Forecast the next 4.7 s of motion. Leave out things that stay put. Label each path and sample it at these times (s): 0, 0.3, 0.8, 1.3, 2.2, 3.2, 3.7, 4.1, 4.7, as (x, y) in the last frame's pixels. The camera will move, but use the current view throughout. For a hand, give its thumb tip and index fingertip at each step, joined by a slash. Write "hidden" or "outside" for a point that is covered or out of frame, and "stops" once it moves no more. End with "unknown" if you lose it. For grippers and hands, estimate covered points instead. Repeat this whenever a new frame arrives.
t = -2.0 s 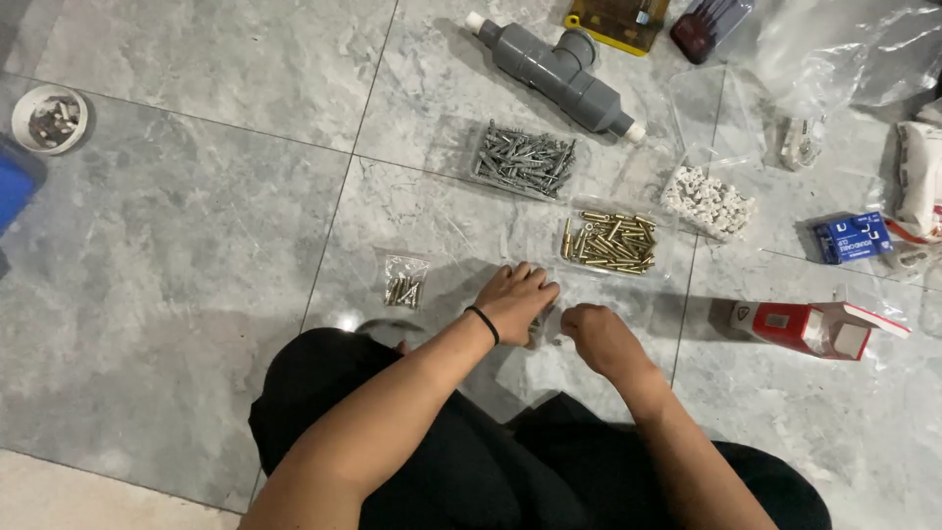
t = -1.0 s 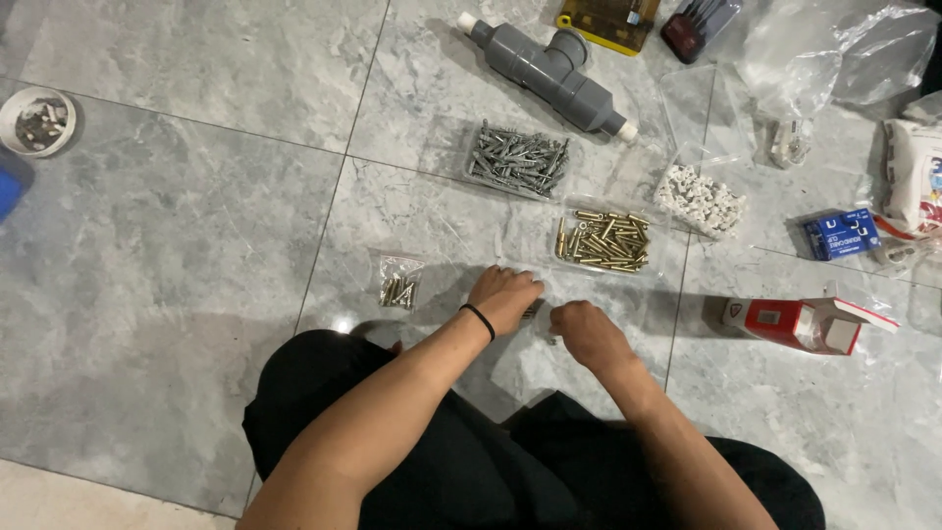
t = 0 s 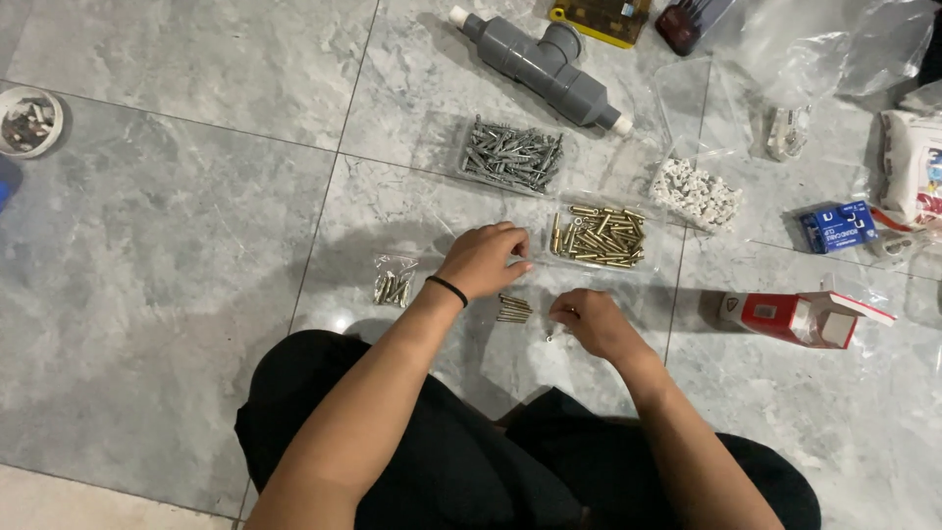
left hand: (524, 266)/(518, 259) (524, 320)/(531, 281) (508, 306)/(531, 290) (511, 307)/(527, 295) (516, 261)/(515, 255) stops
right hand: (557, 315)/(555, 314) (550, 318)/(548, 312) (554, 322)/(552, 317) (566, 314)/(561, 308) (551, 319)/(550, 314) (560, 315)/(558, 309) (551, 312)/(548, 306) (551, 308)/(549, 304) (585, 252)/(580, 241)

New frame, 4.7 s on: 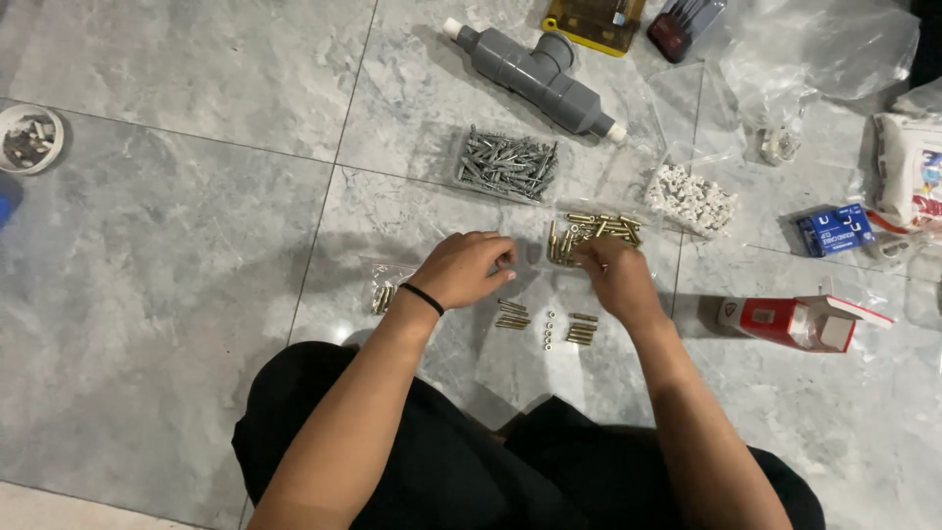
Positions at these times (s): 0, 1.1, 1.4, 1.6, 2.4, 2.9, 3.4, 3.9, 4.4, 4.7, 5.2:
right hand: (582, 263)/(576, 252) (575, 230)/(570, 221) (574, 225)/(573, 220) (586, 211)/(589, 211) (624, 199)/(611, 197) (593, 235)/(592, 239) (594, 234)/(584, 224) (615, 204)/(607, 205) (621, 199)/(596, 199) (602, 210)/(579, 212) (591, 229)/(580, 216)

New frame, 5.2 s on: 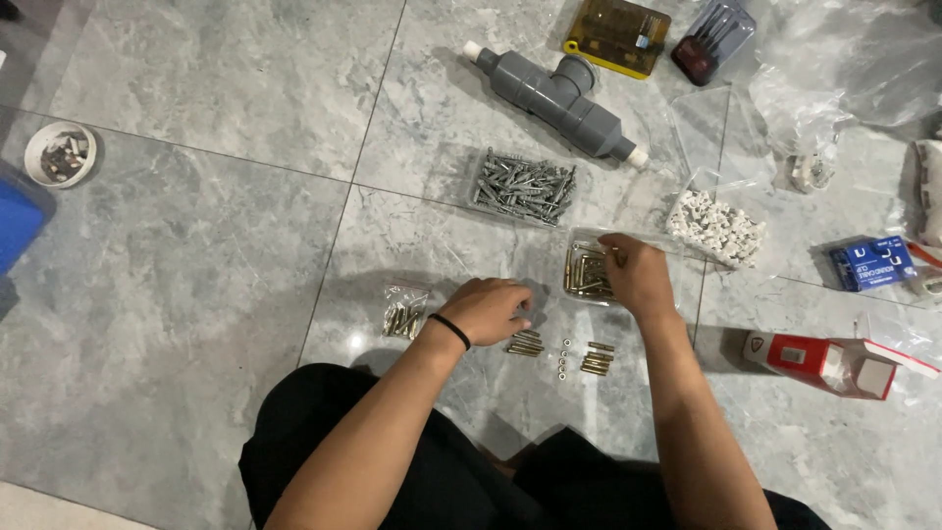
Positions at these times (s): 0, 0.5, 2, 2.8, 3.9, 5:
right hand: (613, 257)/(602, 243) (603, 257)/(601, 253) (626, 260)/(635, 257) (643, 246)/(598, 242) (600, 258)/(601, 250) (560, 382)/(553, 381)

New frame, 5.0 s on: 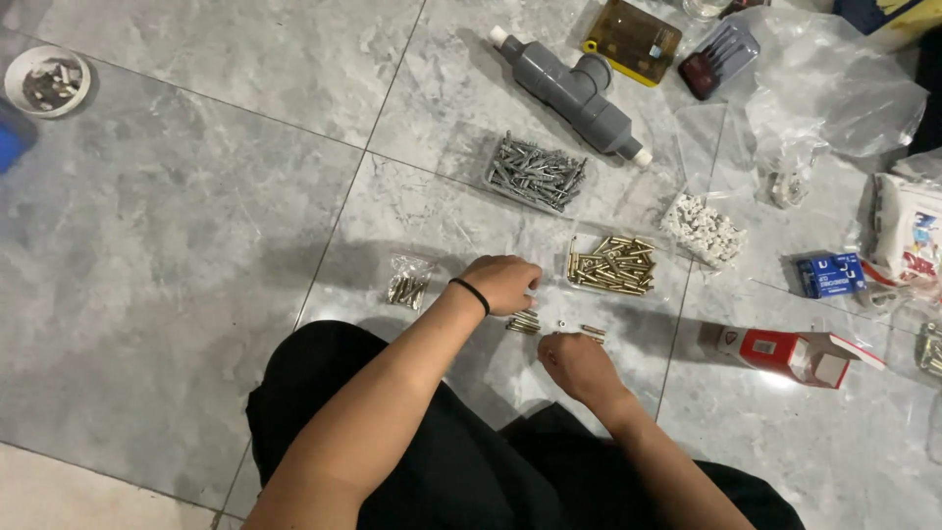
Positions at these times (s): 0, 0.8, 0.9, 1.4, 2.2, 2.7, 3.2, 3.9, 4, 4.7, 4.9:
right hand: (550, 354)/(544, 354) (557, 329)/(551, 328) (553, 324)/(550, 324) (548, 338)/(548, 337) (553, 331)/(549, 329) (575, 333)/(565, 310) (574, 324)/(568, 314) (557, 334)/(556, 324) (558, 337)/(553, 331) (563, 342)/(547, 337) (557, 340)/(546, 336)

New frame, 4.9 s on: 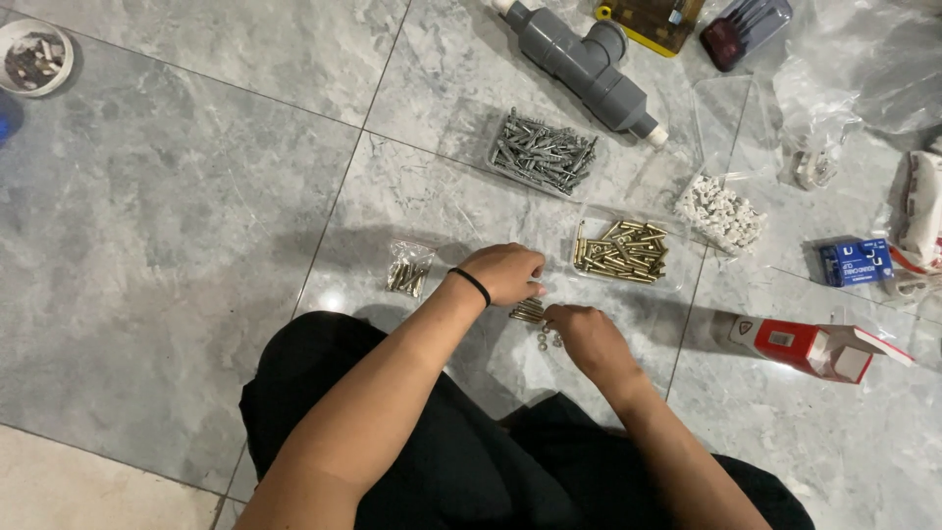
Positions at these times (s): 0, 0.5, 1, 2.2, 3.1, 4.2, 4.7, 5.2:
steel bolt: hidden hidden hidden hidden hidden hidden (543, 309) (566, 322)
left hand: (539, 286)/(532, 279) (540, 286)/(531, 280) (536, 285)/(528, 279) (534, 283)/(528, 277) (538, 291)/(533, 283) (530, 314)/(531, 304) (524, 310)/(523, 307) (558, 319)/(555, 313)
right hand: (557, 326)/(546, 323) (564, 316)/(559, 311) (559, 317)/(562, 305) (556, 304)/(554, 300) (623, 318)/(618, 310) (624, 325)/(611, 316) (617, 325)/(608, 317) (617, 327)/(609, 319)

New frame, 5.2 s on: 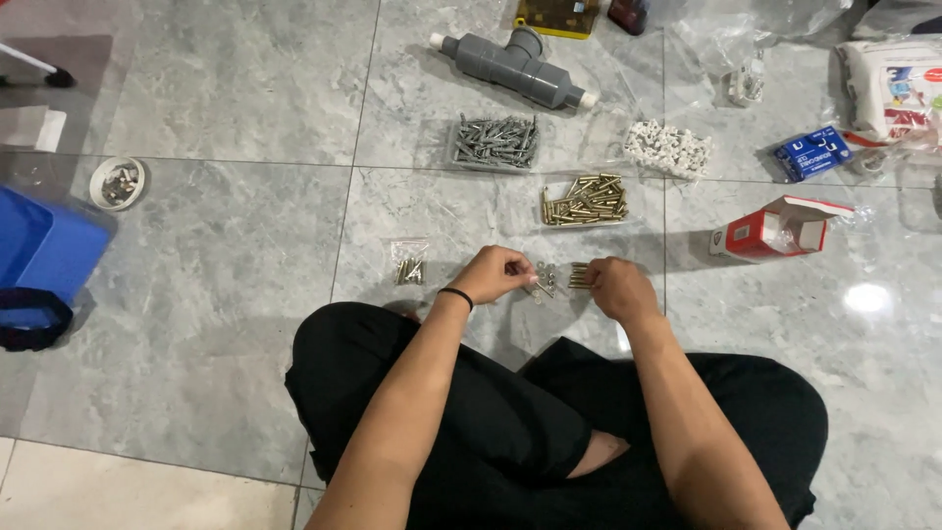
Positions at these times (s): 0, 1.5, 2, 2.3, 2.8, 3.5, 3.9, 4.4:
steel bolt: (539, 284) (538, 245) (543, 253) (542, 253) (545, 259) (513, 230) (522, 233) (523, 234)
brass anchor sleeve: hidden (573, 252) (568, 253) (564, 252) (551, 259) (519, 228) (526, 233) (527, 232)
left hand: (529, 281)/(528, 279) (527, 249)/(525, 240) (532, 255)/(530, 244) (531, 254)/(528, 243) (537, 262)/(535, 250) (508, 234)/(511, 228) stops
right hand: (600, 288)/(591, 282) (578, 263)/(583, 245) (577, 262)/(580, 246) (576, 257)/(577, 248) (562, 263)/(561, 260) (546, 298)/(542, 290) (538, 311)/(539, 308) (536, 320)/(532, 300)

